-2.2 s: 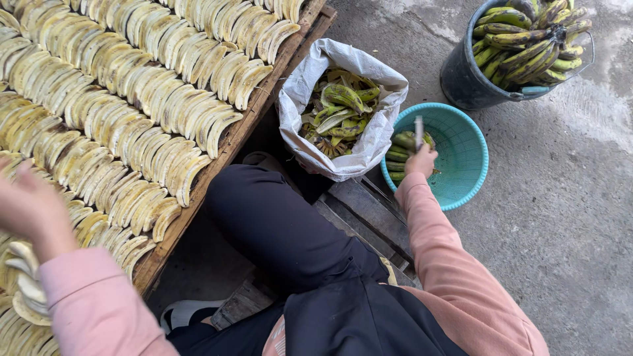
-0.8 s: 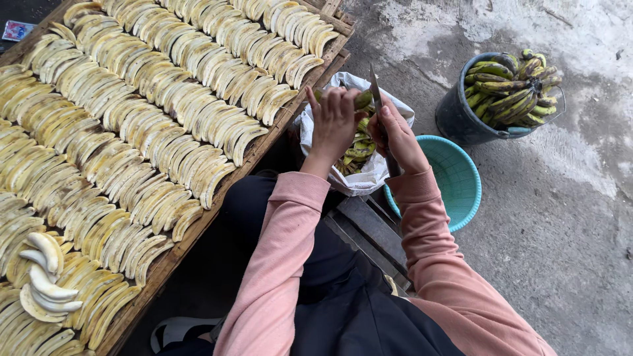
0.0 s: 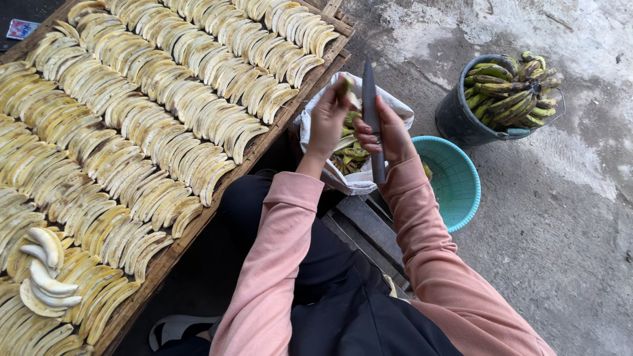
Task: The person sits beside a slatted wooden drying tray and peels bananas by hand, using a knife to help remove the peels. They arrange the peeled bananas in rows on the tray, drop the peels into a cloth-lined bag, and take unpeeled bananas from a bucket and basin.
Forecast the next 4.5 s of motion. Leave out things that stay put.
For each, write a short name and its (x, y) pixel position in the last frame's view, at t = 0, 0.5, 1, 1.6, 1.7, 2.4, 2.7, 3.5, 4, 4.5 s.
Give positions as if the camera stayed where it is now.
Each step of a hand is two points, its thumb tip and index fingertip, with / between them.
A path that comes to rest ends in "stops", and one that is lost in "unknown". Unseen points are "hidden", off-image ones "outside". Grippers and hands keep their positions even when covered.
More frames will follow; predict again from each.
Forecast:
kitchen knife: (373, 121) (380, 112) (379, 104) (400, 95) (400, 96) (398, 104) (402, 105) (377, 104) (389, 100) hidden
small banana: (346, 97) (327, 96) (343, 100) (370, 100) (375, 100) (357, 110) (349, 111) (355, 121) (355, 120) (350, 123)
left hand: (347, 96)/(349, 79) (323, 88)/(325, 74) (334, 97)/(339, 87) (338, 128)/(340, 114) (344, 130)/(342, 116) (364, 115)/(364, 111) (357, 112)/(358, 106) (348, 102)/(358, 94) (344, 104)/(361, 93) (341, 97)/(358, 92)
right hand: (381, 97)/(361, 110) (360, 116)/(364, 98) (362, 105)/(359, 106) (383, 98)/(381, 98) (384, 101)/(382, 101) (380, 107)/(377, 109) (389, 102)/(386, 97) (357, 104)/(358, 103) (365, 104)/(365, 101) (375, 100)/(375, 98)

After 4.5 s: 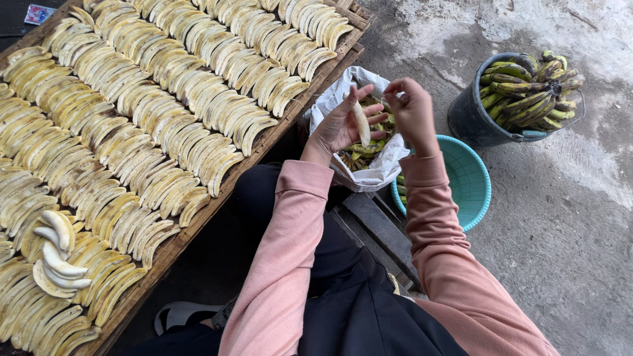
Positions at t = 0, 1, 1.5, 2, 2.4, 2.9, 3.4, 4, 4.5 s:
kitchen knife: hidden hidden (443, 128) (415, 137) (417, 171) (350, 145) (347, 136) (363, 101) (377, 71)
small banana: (361, 119) (350, 93) (341, 100) (334, 111) (338, 111) (335, 110) (340, 115) (348, 121) (316, 117)
left hand: (352, 92)/(370, 87) (356, 101)/(354, 90) (352, 83)/(348, 77) (318, 83)/(330, 79) (322, 87)/(335, 82) (310, 78)/(328, 73) (316, 82)/(330, 85) (330, 93)/(345, 95) (312, 79)/(318, 83)
right hand: (387, 96)/(388, 94) (403, 124)/(413, 100) (425, 136)/(433, 113) (423, 121)/(416, 120) (423, 140)/(422, 125) (350, 155)/(351, 125) (350, 145)/(349, 115) (348, 131)/(350, 98) (384, 96)/(395, 65)

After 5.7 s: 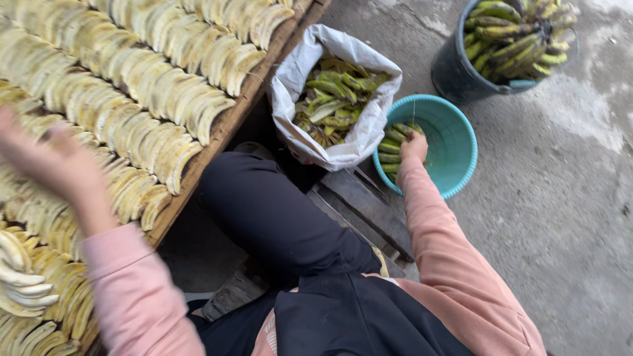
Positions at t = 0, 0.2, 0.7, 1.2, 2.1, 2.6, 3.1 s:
kitchen knife: (413, 127) (399, 126) (436, 138) (417, 120) (355, 64) (353, 78) (346, 25)
small banana: (414, 132) (416, 132) (420, 133) (390, 93) (324, 54) (321, 47) (317, 34)
left hand: (59, 143)/(14, 117) (232, 35)/(212, 7) (350, 60)/(348, 52) (381, 86)/(373, 77) (335, 69)/(342, 53) (313, 49)/(312, 24) (308, 44)/(312, 33)
right hand: (403, 132)/(406, 123) (396, 141)/(403, 130) (413, 140)/(422, 136) (383, 114)/(391, 112) (357, 80)/(355, 56) (364, 61)/(341, 72) (317, 47)/(324, 26)

